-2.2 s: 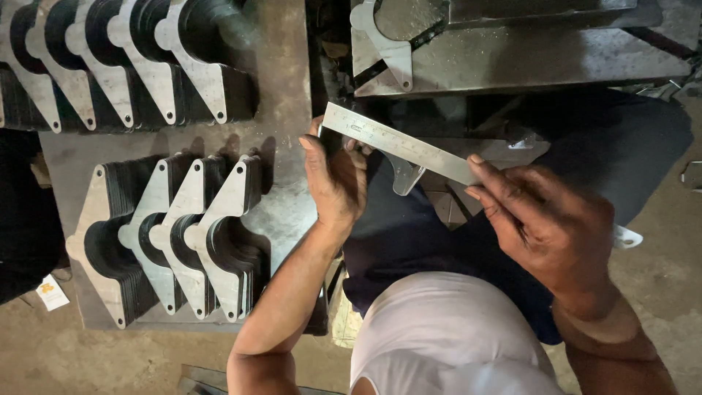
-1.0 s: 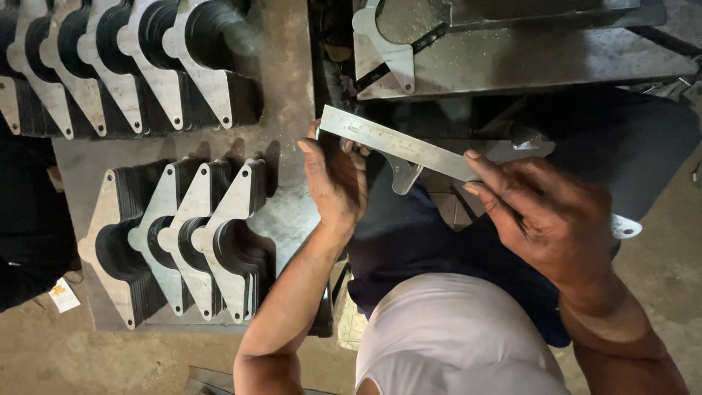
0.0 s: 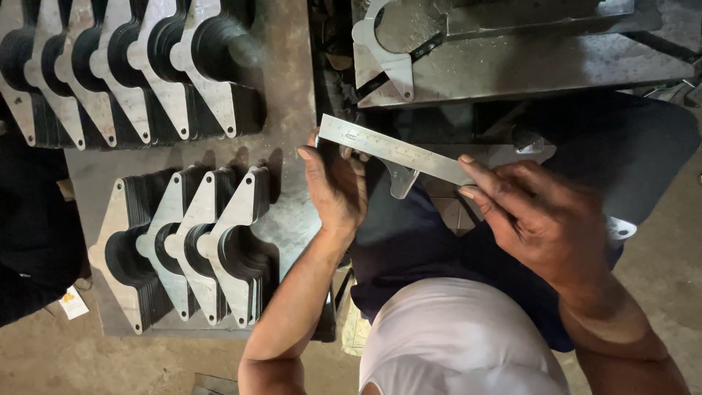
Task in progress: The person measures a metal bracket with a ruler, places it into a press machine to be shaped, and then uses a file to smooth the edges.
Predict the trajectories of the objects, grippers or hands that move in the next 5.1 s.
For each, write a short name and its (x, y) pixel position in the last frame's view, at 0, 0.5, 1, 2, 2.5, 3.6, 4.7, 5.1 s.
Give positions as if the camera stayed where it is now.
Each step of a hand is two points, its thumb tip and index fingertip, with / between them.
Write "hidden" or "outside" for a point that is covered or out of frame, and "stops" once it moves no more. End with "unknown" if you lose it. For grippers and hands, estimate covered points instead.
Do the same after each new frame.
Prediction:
steel ruler: (453, 171) (454, 164) (446, 158) (448, 140) (431, 153) (288, 169) stops
curved metal bracket: (376, 158) (345, 170) (283, 196) (279, 278) outside (81, 300) (94, 333) hidden
curved metal bracket: hidden hidden hidden hidden hidden hidden (422, 129) (463, 129)
left hand: (297, 152)/(330, 129) (295, 155)/(330, 132) (256, 176)/(302, 148) (350, 219)/(362, 174) outside/(14, 375) (100, 282)/(86, 277) (431, 212)/(428, 186) (463, 135)/(480, 136)
right hand: (466, 194)/(462, 161) (474, 191)/(473, 160) (465, 194)/(468, 165) (453, 165)/(455, 157) (434, 176)/(438, 165) (377, 86)/(385, 51) (472, 157)/(468, 139) (504, 171)/(488, 177)

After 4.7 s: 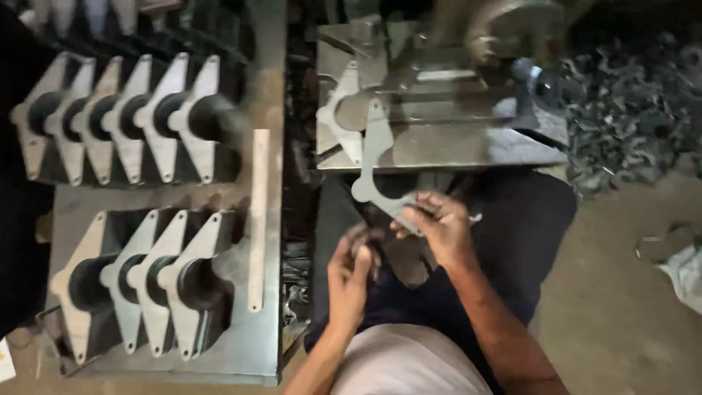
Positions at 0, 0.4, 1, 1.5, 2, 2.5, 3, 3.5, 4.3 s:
curved metal bracket: (367, 184) (399, 185) (443, 148) (456, 167) (454, 162) (440, 137) (423, 102) (426, 100) (445, 123)
left hand: (372, 251)/(372, 230) (397, 189)/(412, 191) (409, 147)/(420, 154) (439, 203)/(445, 195) (444, 206)/(451, 200) (435, 203)/(441, 198) (429, 197)/(436, 194) (434, 199)/(438, 196) (419, 128)/(425, 115)
right hand: (407, 208)/(405, 194) (435, 221)/(424, 227) (465, 149)/(452, 160) (457, 152)/(453, 168) (459, 145)/(446, 161) (454, 135)/(446, 149) (454, 131)/(443, 141) (457, 134)/(443, 140) (504, 140)/(492, 126)

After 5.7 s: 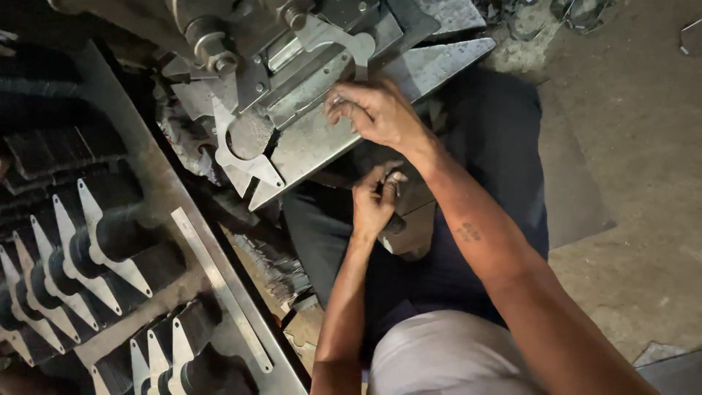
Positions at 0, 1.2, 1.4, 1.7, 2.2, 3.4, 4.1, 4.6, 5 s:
curved metal bracket: (353, 46) (353, 61) (328, 58) (329, 40) (333, 75) (307, 55) (314, 61) (304, 77) (323, 159)
left hand: (397, 174)/(400, 165) (365, 136)/(373, 107) (354, 98)/(357, 63) (351, 100)/(344, 72) (329, 124)/(318, 106) (303, 109)/(285, 106) (303, 109)/(285, 106) (308, 123)/(274, 109) (301, 156)/(276, 140)
right hand: (343, 106)/(329, 106) (387, 57)/(403, 25) (376, 77)/(383, 53) (368, 89)/(372, 60) (370, 87)/(380, 49) (355, 67)/(349, 54) (357, 68)/(351, 53) (344, 88)/(346, 67) (348, 128)/(356, 133)

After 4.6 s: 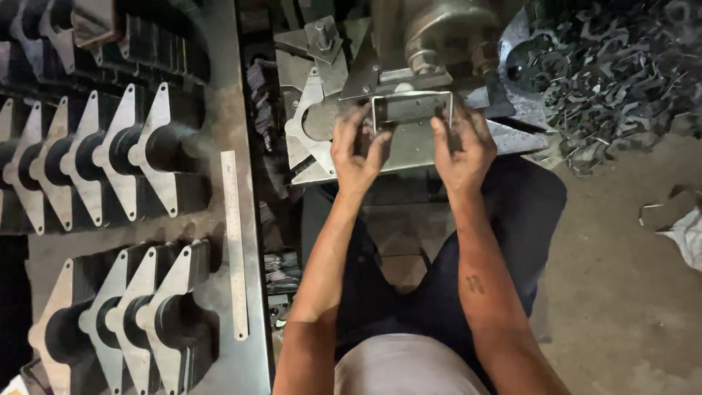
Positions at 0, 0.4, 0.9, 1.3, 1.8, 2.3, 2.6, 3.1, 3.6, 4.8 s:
steel ruler: (235, 246) (235, 246) (235, 246) (235, 246) (238, 246) (286, 222) (387, 214) (419, 228) (402, 223) (396, 228)
curved metal bracket: (411, 94) (389, 170) (344, 231) (342, 331) (301, 366) (275, 317) (286, 274) (304, 267) stops
left hand: (389, 133)/(369, 107) (368, 157)/(355, 134) (322, 192)/(335, 187) (320, 276)/(336, 266) (299, 322)/(313, 317) (254, 275)/(273, 260) (248, 240)/(264, 225) (273, 234)/(265, 206) (286, 243)/(269, 211) (285, 243)/(270, 212)
right hand: (439, 120)/(452, 105) (428, 155)/(429, 162) (386, 160)/(390, 158) (316, 215)/(309, 205) (222, 297)/(225, 219) (307, 237)/(308, 204) (398, 246)/(392, 229) (438, 255)/(426, 222) (415, 246)/(399, 221) (407, 249)/(391, 223)

